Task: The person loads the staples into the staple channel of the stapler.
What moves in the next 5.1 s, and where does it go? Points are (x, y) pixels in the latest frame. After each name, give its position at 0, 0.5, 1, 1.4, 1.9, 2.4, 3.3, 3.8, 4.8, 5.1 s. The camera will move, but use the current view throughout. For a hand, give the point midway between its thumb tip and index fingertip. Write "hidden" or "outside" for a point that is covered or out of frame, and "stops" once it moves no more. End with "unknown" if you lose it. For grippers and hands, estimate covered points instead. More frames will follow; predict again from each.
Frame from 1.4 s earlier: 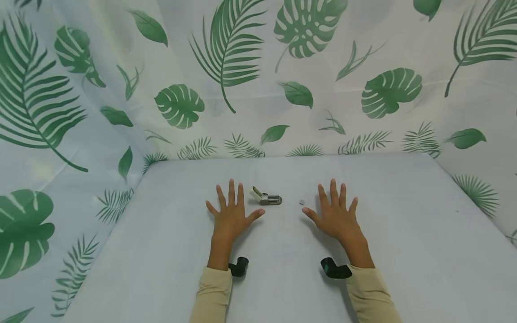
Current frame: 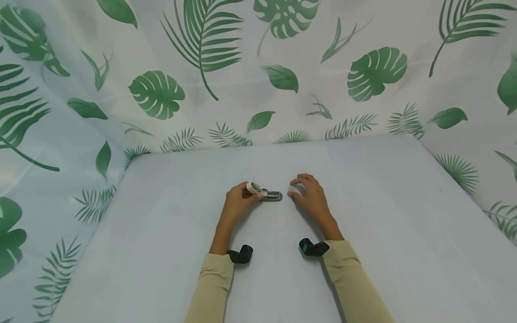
small strip of staples: (292, 189) (292, 189) (292, 189) (291, 187) (284, 186) (277, 188) (270, 193) stops
right hand: (298, 188) (298, 188) (299, 189) (300, 184) (293, 184) (286, 188) (279, 193) stops

